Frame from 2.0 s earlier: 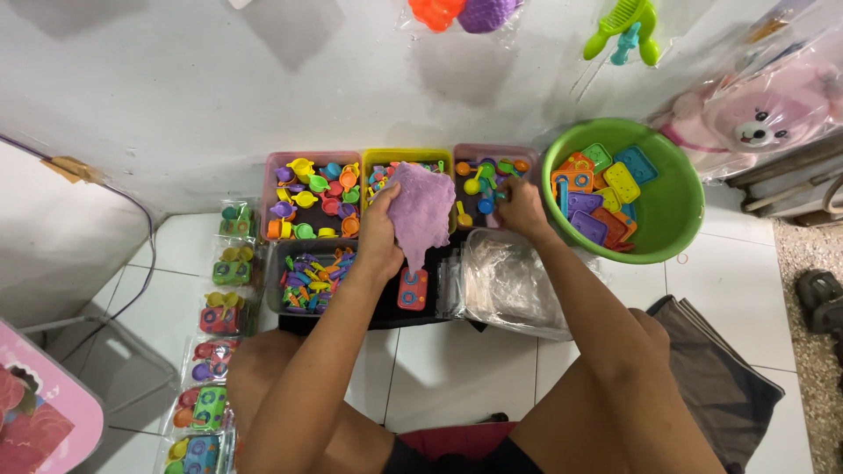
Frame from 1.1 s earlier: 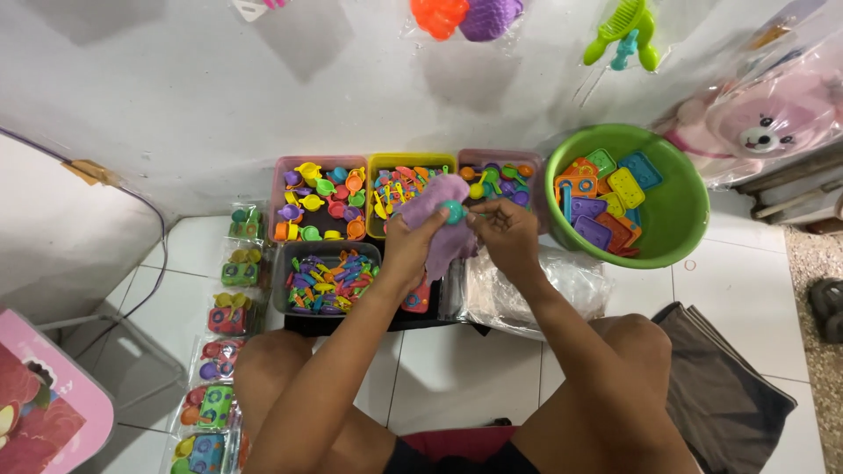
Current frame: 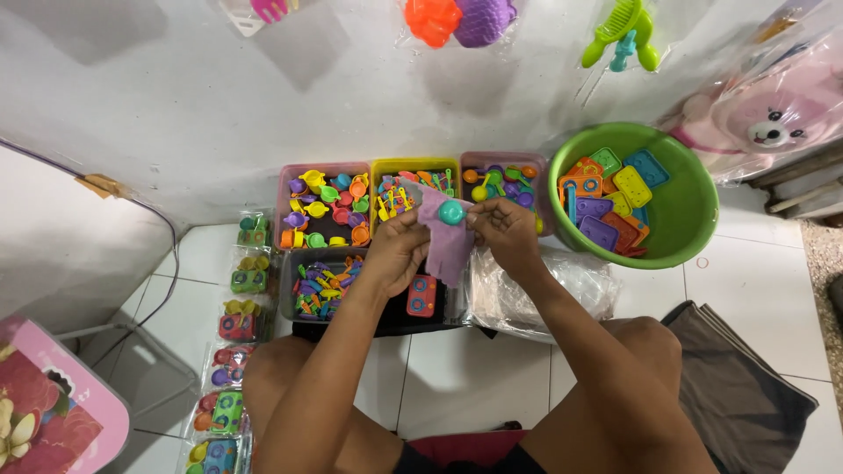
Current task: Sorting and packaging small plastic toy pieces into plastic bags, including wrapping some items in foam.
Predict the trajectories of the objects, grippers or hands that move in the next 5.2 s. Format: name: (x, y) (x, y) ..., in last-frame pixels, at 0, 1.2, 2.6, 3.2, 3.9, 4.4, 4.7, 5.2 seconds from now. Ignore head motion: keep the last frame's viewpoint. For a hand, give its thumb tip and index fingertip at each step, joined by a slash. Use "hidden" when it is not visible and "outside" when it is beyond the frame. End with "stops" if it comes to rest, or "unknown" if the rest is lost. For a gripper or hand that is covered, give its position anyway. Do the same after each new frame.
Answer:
purple and grey wiping cloth: (445, 234) (452, 240) (455, 251) (452, 259) (455, 251) (443, 249) (451, 261) (449, 259)
teal toy pan: (450, 212) hidden hidden hidden (452, 230) hidden hidden hidden
left hand: (432, 236)/(433, 207) (448, 223)/(439, 216) (436, 239)/(450, 220) (433, 237)/(451, 217) (436, 241)/(453, 217) (430, 226)/(440, 209) (439, 238)/(452, 225) (441, 234)/(448, 220)
right hand: (467, 217)/(470, 211) (469, 232)/(466, 227) (466, 231)/(456, 225) (462, 231)/(457, 228) (460, 231)/(459, 227) (454, 253)/(455, 247) (472, 232)/(462, 223) (467, 230)/(467, 220)

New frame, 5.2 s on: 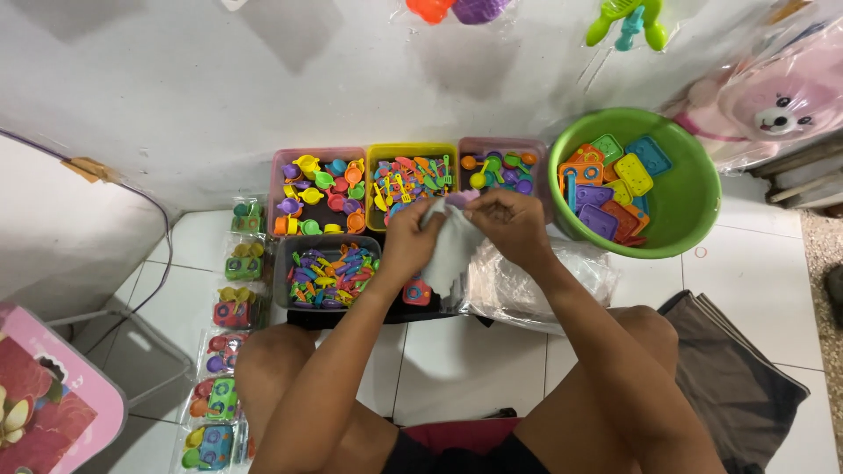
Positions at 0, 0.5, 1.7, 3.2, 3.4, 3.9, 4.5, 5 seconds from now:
purple and grey wiping cloth: (450, 242) (444, 217) (449, 249) (448, 247) (448, 240) (441, 220) (450, 223) (444, 231)
teal toy pan: hidden (436, 196) hidden hidden hidden hidden (439, 197) (453, 201)
left hand: (442, 217)/(450, 203) (437, 206)/(433, 185) (435, 248)/(443, 223) (443, 222)/(460, 205) (438, 219)/(454, 205) (424, 204)/(428, 194) (444, 210)/(452, 217) (448, 214)/(448, 228)
right hand: (470, 213)/(470, 203) (459, 230)/(454, 215) (458, 229)/(453, 238) (464, 219)/(464, 215) (467, 221)/(467, 215) (450, 227)/(445, 220) (460, 226)/(453, 222) (462, 216)/(464, 215)

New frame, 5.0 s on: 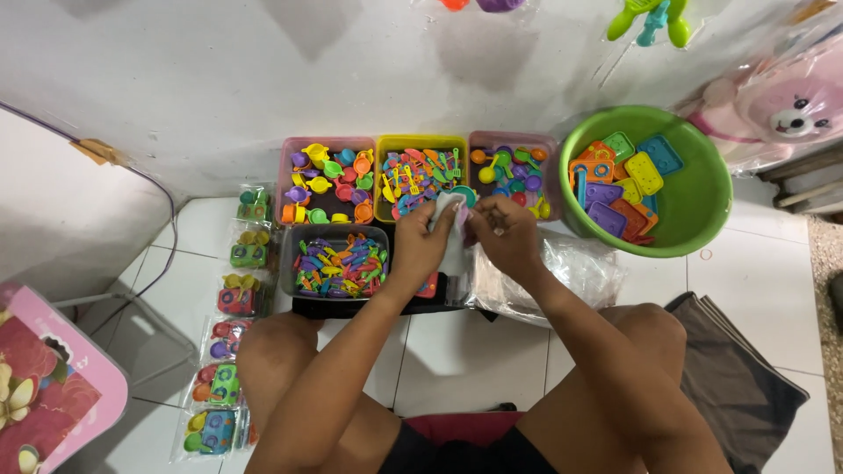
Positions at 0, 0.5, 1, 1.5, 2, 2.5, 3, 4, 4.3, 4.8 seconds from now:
purple and grey wiping cloth: (450, 226) (448, 272) (359, 217) (283, 200) (300, 194) (326, 190) (426, 207) (461, 232) (469, 225) (455, 213)
teal toy pan: (462, 196) (468, 218) (430, 261) (399, 273) stops
blue toy utensil set: hidden hidden hidden hidden hidden (450, 193) (456, 189) (474, 177) (483, 174) (478, 191)
left hand: (455, 210)/(454, 224) (462, 251)/(444, 264) (316, 206)/(327, 199) (258, 199)/(256, 183) (286, 197)/(291, 177) (325, 188)/(335, 174) (420, 195)/(424, 184) (465, 204)/(459, 201) (460, 191)/(472, 200) (458, 195)/(461, 199)
right hand: (469, 212)/(471, 211) (477, 212)/(480, 215) (435, 254)/(437, 255) (426, 228)/(421, 223) (438, 215)/(438, 207) (462, 184)/(458, 182) (465, 184)/(467, 186) (487, 185)/(494, 167) (487, 178)/(495, 162) (474, 202)/(474, 180)

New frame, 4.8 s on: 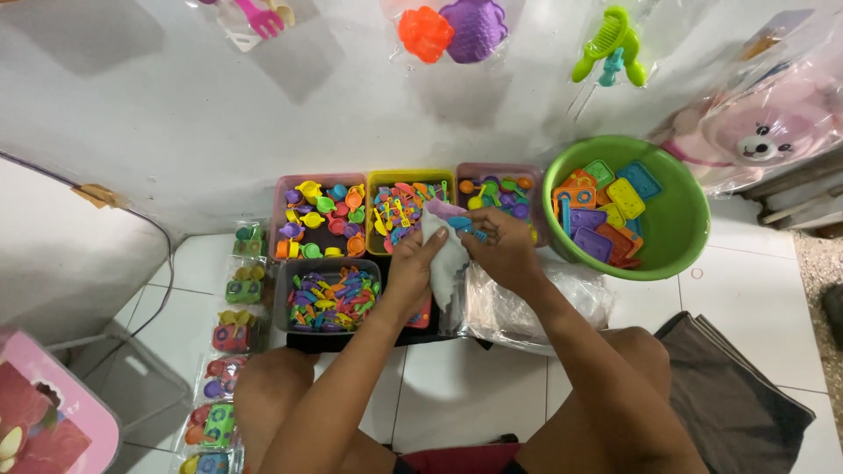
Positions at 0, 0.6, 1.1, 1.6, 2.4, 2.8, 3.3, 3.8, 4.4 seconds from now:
purple and grey wiping cloth: (444, 248) (441, 252) (445, 253) (449, 248) (462, 261) (462, 258) (456, 256) (459, 260) (441, 241)
left hand: (446, 230)/(449, 233) (450, 233)/(447, 236) (438, 231)/(454, 233) (413, 227)/(433, 223) (442, 238)/(452, 232) (449, 239)/(460, 248) (463, 249)/(459, 246) (463, 250)/(464, 249) (425, 221)/(439, 229)
right hand: (462, 237)/(460, 216) (471, 222)/(473, 216) (469, 220)/(470, 213) (480, 211)/(482, 203) (479, 219)/(481, 212) (485, 218)/(487, 210) (472, 223)/(476, 213) (479, 223)/(483, 216) (474, 229)/(480, 221)

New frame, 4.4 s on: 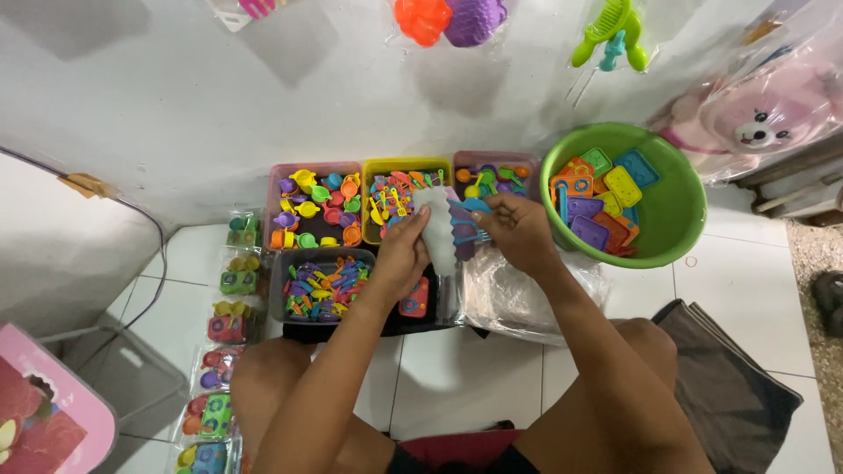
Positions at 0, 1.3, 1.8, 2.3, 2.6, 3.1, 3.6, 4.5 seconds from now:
purple and grey wiping cloth: (440, 229) (434, 225) (416, 223) (428, 230) (442, 234) (444, 229) (448, 233) (440, 225)
blue toy utensil set: (469, 220) (458, 226) (475, 206) (446, 211) (460, 231) (467, 226) (463, 247) (453, 234)
left hand: (424, 209)/(438, 217) (417, 205)/(432, 214) (364, 194)/(393, 196) (440, 225)/(436, 220) (454, 225)/(447, 229) (436, 227)/(440, 210) (447, 222)/(448, 226) (426, 209)/(436, 215)
right hand: (473, 217)/(479, 209) (464, 224)/(469, 216) (495, 198)/(501, 199) (446, 227)/(444, 222) (462, 219)/(464, 204) (472, 209)/(482, 201) (465, 222)/(471, 214) (461, 224)/(466, 209)

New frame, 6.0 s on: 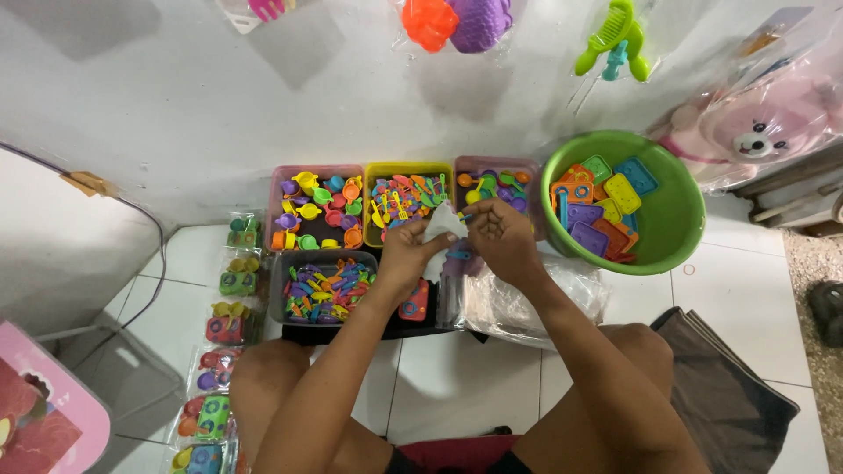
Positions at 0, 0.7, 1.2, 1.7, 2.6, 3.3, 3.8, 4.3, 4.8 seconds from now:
purple and grey wiping cloth: (444, 237) (444, 231) (446, 222) (441, 227) (435, 220) stops
blue toy utensil set: (460, 245) (460, 230) (469, 224) (461, 215) (459, 227) stops
left hand: (455, 236)/(449, 230) (446, 220)/(444, 224) (449, 235)/(450, 222) (441, 221)/(442, 218) (448, 224)/(439, 215) (453, 228)/(442, 220) (444, 230)/(440, 219) (444, 223)/(439, 216) (438, 218)/(434, 216)
right hand: (470, 228)/(465, 212) (466, 228)/(475, 204) (463, 226)/(470, 211) (463, 229)/(470, 211) (456, 237)/(462, 221) (458, 232)/(458, 221) (469, 229)/(466, 220) stops

